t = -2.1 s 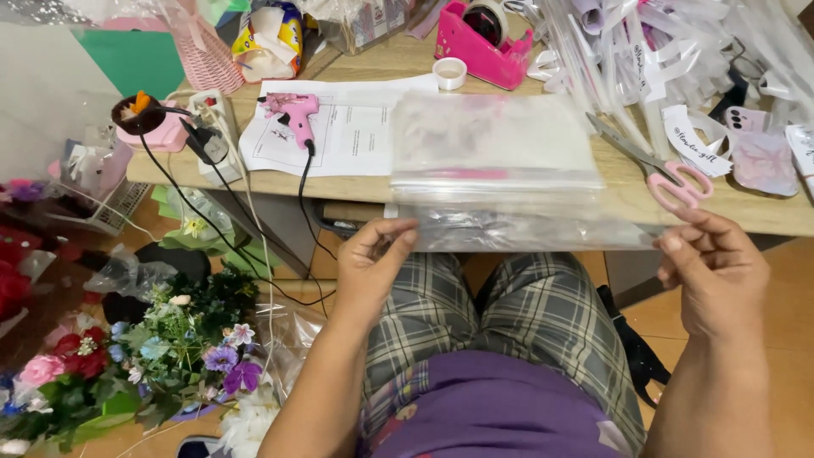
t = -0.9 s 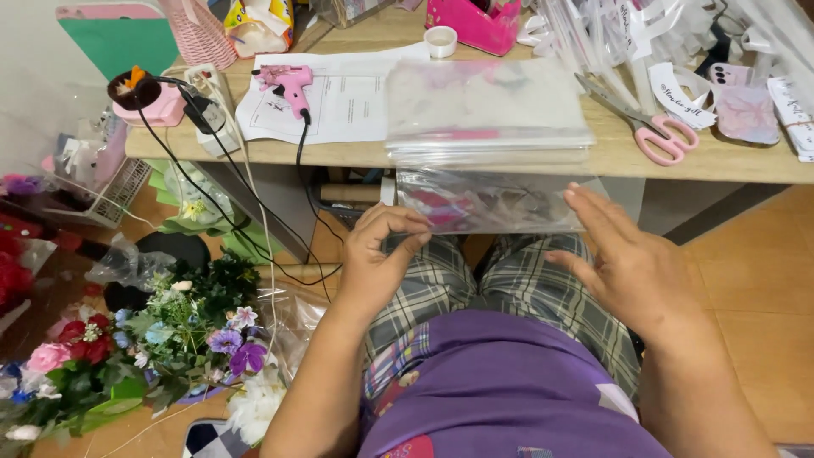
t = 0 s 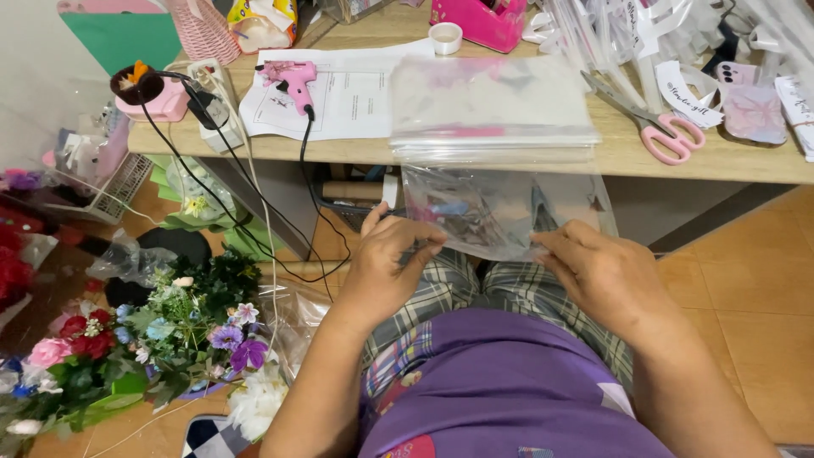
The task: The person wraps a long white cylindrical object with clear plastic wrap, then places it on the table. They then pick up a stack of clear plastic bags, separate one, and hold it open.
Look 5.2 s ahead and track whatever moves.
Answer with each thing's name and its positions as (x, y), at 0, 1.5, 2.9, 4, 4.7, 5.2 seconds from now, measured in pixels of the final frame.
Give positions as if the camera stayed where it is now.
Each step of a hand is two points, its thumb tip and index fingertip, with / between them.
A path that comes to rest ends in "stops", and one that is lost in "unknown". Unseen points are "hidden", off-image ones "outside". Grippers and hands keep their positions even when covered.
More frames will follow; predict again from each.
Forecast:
single clear plastic bag: (506, 211) (503, 216) (523, 214) (531, 210) (522, 155) (534, 225)
left hand: (439, 248)/(442, 243) (443, 257)/(466, 256) (436, 247)/(455, 252) (450, 237)/(462, 238) (421, 147)/(429, 122) (439, 169)/(452, 131)
right hand: (544, 259)/(537, 235) (535, 260)/(542, 249) (792, 224)/(801, 258) (624, 232)/(637, 179) (625, 138)/(627, 146) (623, 178)/(626, 173)

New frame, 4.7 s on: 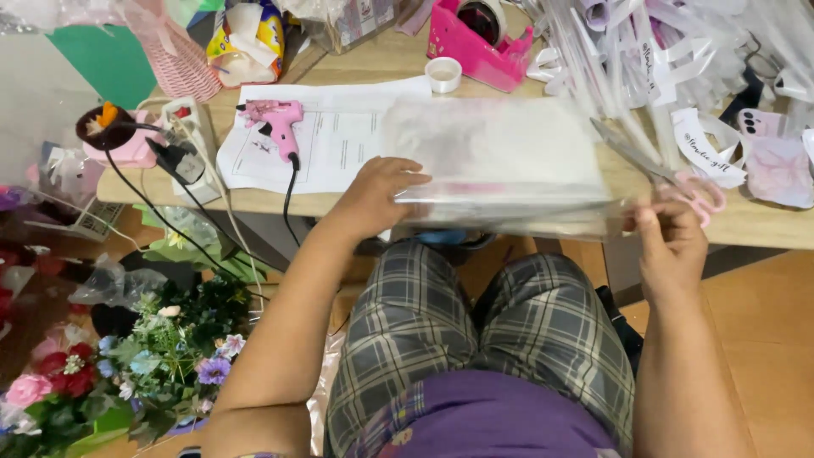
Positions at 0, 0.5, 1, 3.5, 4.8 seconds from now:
single clear plastic bag: (528, 216) (541, 294) (541, 311) (683, 261) (512, 238)
left hand: (419, 204)/(427, 177) (438, 231)/(453, 187) (433, 222)/(487, 187) (507, 337)/(505, 268) (447, 217)/(426, 182)
right hand: (643, 209)/(644, 216) (640, 251)/(643, 246) (636, 272)/(644, 267) outside (615, 174)/(614, 178)

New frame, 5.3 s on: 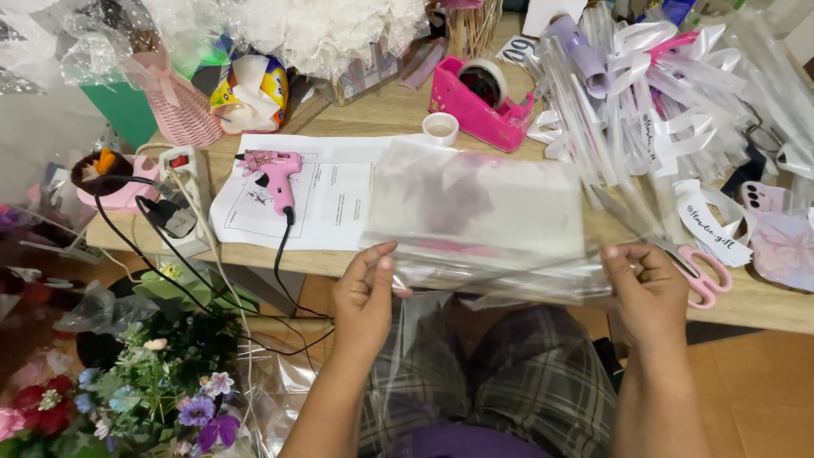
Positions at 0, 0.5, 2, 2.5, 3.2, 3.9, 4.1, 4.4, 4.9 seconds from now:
single clear plastic bag: (499, 286) (486, 287) (485, 291) (470, 287) (476, 287) (513, 294) (500, 284) (484, 277) (482, 279)
left hand: (388, 259)/(397, 245) (375, 264)/(383, 253) (377, 266)/(388, 258) (358, 265)/(368, 255) (381, 274)/(364, 242) (434, 310)/(441, 308) (397, 271)/(405, 270) (368, 253)/(378, 251) (370, 257)/(379, 253)
right hand: (608, 246)/(613, 256) (608, 248)/(596, 256) (610, 254)/(604, 261) (578, 274)/(572, 262) (584, 270)/(578, 271) (625, 256)/(620, 254) (641, 256)/(621, 248) (594, 303)/(591, 255) (590, 302)/(599, 257)

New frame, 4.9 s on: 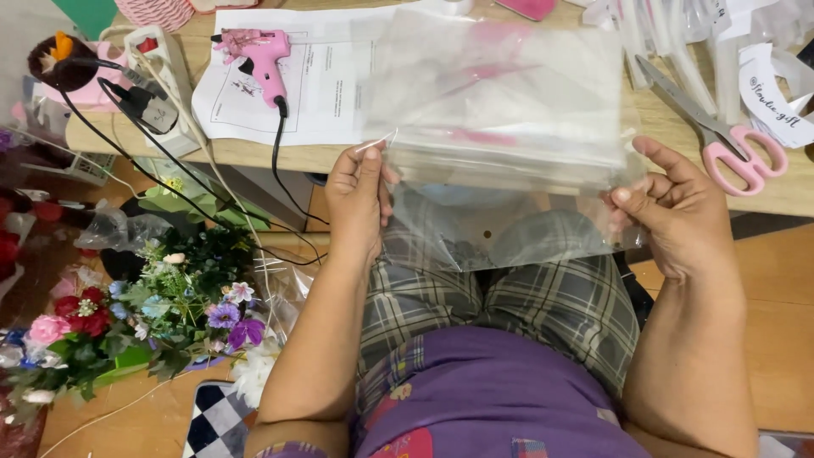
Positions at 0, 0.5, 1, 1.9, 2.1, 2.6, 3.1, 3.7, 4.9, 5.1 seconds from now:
single clear plastic bag: (499, 172) (497, 174) (498, 211) (501, 207) (503, 204) (492, 199) (479, 198) (470, 215) (505, 248) (517, 250)
left hand: (374, 149)/(384, 146) (372, 157)/(380, 149) (383, 189)/(393, 185) (388, 188)/(389, 175) (393, 193)/(375, 163) (400, 200)/(375, 159) (375, 188)/(353, 151) (359, 185)/(356, 148) (397, 278)/(401, 192) (378, 271)/(387, 178)
right hand: (619, 193)/(635, 143) (613, 199)/(637, 143) (621, 204)/(628, 162) (615, 204)/(636, 159) (614, 203)/(635, 159) (617, 213)/(629, 168) (597, 254)/(590, 202) (587, 278)/(570, 235) (648, 224)/(648, 211) (703, 215)/(698, 201)

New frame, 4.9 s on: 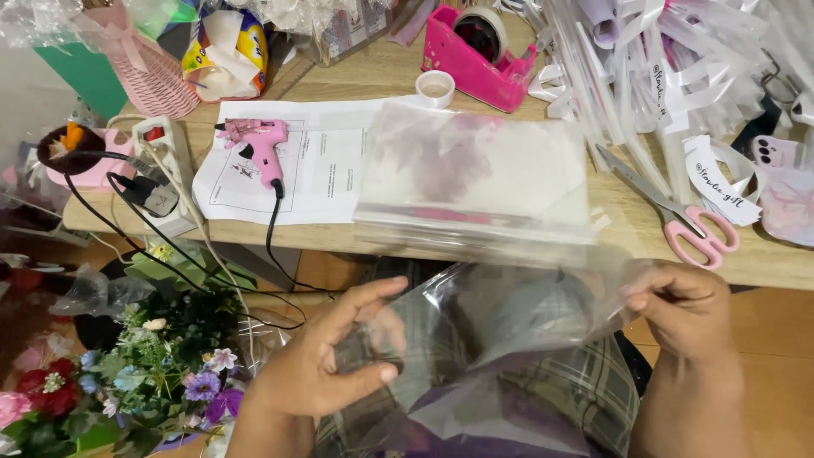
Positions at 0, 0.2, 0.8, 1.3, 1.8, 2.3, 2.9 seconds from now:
single clear plastic bag: (496, 331) (507, 334) (481, 201) (479, 208) (471, 194) (466, 202) (464, 201)
left hand: (393, 368)/(397, 286) (374, 358)/(382, 268) (420, 254)/(395, 205) (417, 265)/(436, 229) (376, 208)/(405, 180) (408, 258)/(422, 228) (286, 162)/(255, 149)
right hand: (627, 303)/(626, 289) (675, 298)/(669, 284) (664, 192)/(670, 203) (600, 188)/(636, 163) (571, 197)/(571, 189) (575, 196)/(583, 176) (531, 221)/(547, 210)

